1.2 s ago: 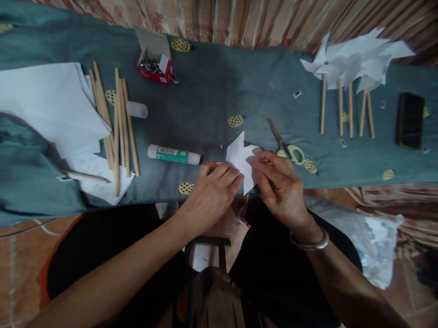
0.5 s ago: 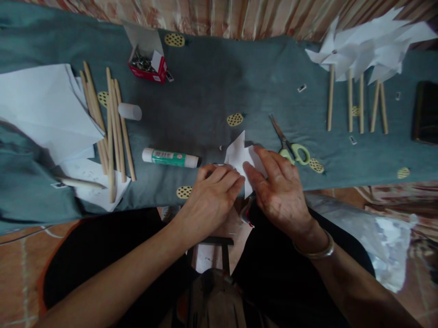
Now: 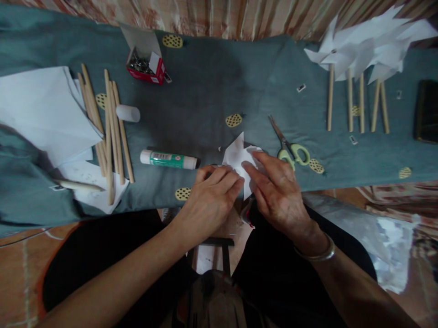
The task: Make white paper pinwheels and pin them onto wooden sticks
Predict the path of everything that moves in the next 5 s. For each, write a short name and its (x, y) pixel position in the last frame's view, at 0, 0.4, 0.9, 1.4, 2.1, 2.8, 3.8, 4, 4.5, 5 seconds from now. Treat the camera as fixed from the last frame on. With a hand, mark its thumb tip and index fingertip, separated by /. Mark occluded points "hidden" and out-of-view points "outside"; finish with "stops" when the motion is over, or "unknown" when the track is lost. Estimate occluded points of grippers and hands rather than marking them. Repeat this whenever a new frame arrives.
right hand: (255, 181)/(241, 163) (252, 182)/(237, 169) (271, 168)/(265, 164) (271, 165)/(266, 152) (261, 155)/(257, 146) (256, 161)/(247, 159) (255, 166)/(242, 165) (256, 166)/(244, 164) (251, 165)/(243, 165) (243, 159)/(245, 161)

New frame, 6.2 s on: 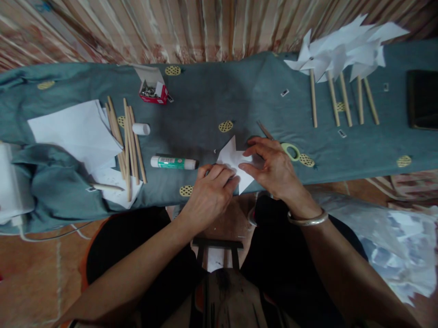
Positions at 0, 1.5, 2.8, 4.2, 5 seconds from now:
left hand: (235, 186)/(240, 179) (236, 195)/(241, 191) (237, 191)/(242, 182) (233, 195)/(236, 189) (232, 194)/(235, 188)
right hand: (239, 163)/(243, 157) (248, 190)/(244, 176) (260, 182)/(252, 175) (238, 170)/(236, 173) (234, 169)/(234, 171)

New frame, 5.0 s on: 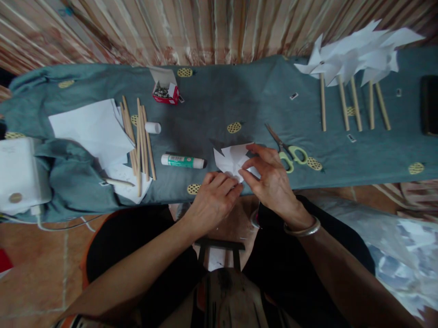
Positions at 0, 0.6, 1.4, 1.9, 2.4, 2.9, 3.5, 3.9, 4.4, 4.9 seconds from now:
left hand: (239, 193)/(242, 188) (240, 194)/(242, 188) (219, 169)/(222, 161) (230, 157)/(227, 147) (232, 153)/(232, 153) (233, 159)/(234, 159) (238, 161)/(235, 163) (238, 158)/(235, 161) (228, 154)/(224, 150) (232, 152)/(231, 154)
right hand: (242, 169)/(242, 171) (242, 173)/(234, 171) (246, 176)/(233, 169) (245, 175)/(234, 167) (244, 174)/(234, 168) (247, 170)/(238, 165) (250, 168)/(239, 162) (250, 164)/(243, 158) (242, 146)/(235, 139) (238, 151)/(233, 149)

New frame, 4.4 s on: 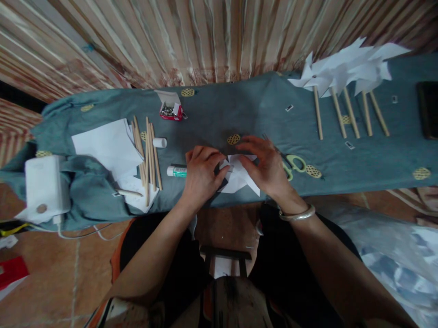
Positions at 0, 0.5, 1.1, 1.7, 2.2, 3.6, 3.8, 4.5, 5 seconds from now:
left hand: (229, 165)/(225, 160) (232, 163)/(232, 165) (236, 167)/(234, 172) (236, 180)/(237, 180) (235, 182)/(238, 180) (235, 177)/(239, 178) (237, 176)/(238, 177) (239, 177)/(241, 176) (234, 179)/(241, 173)
right hand: (242, 157)/(235, 150) (238, 161)/(234, 159) (238, 163)/(238, 151) (240, 166)/(238, 155) (240, 166)/(237, 157) (255, 156)/(251, 146) (259, 157)/(256, 147) (250, 164)/(240, 152) (246, 173)/(235, 157)

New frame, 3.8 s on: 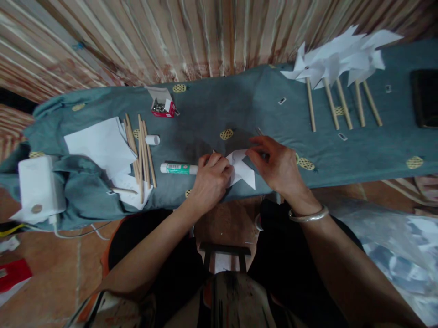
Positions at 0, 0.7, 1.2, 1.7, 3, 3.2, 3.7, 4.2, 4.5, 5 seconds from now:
white paper pinwheel: (237, 165) (236, 167) (234, 168) (234, 168) (231, 170) (233, 169) (233, 171) (226, 173) (227, 161) (226, 167)
left hand: (230, 171)/(232, 172) (232, 172)/(234, 171) (227, 174)/(235, 168) (226, 175)/(235, 168) (215, 165)/(224, 159) (219, 164)/(220, 162) (217, 151)/(220, 163) (216, 156)/(209, 133) (222, 158)/(223, 156) (226, 171)/(225, 164)
right hand: (251, 151)/(248, 142) (242, 158)/(232, 146) (239, 167)/(227, 152) (240, 166)/(228, 152) (241, 166)/(232, 151) (246, 160)/(243, 142) (243, 157)/(235, 136) (242, 156)/(237, 135) (248, 151)/(249, 129) (239, 160)/(234, 151)

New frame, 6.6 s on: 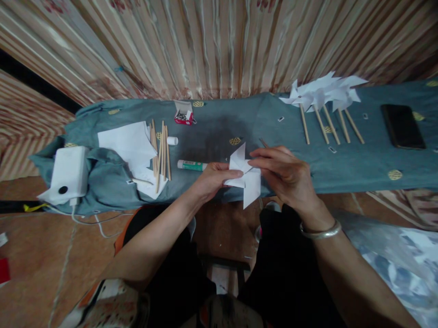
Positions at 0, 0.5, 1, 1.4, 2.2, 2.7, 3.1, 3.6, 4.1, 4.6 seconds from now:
white paper pinwheel: (244, 174) (244, 175) (244, 170) (240, 159) (238, 165) (226, 168) (174, 150) (174, 161) (157, 158) (189, 163)
left hand: (245, 175)/(243, 173) (247, 174)/(244, 175) (245, 172)/(243, 169) (239, 161)/(237, 157) (240, 170)/(237, 166) (225, 169)/(221, 166) (173, 152)/(172, 150) (174, 163)/(172, 163) (159, 162)/(159, 160) (190, 166)/(189, 162)
right hand: (261, 166)/(246, 167) (260, 168)/(245, 169) (266, 160)/(256, 150) (247, 162)/(249, 146) (236, 167)/(242, 146) (232, 166)/(234, 151) (214, 172)/(217, 156) (204, 162)/(195, 152) (202, 149)/(198, 133) (194, 160)/(194, 161)

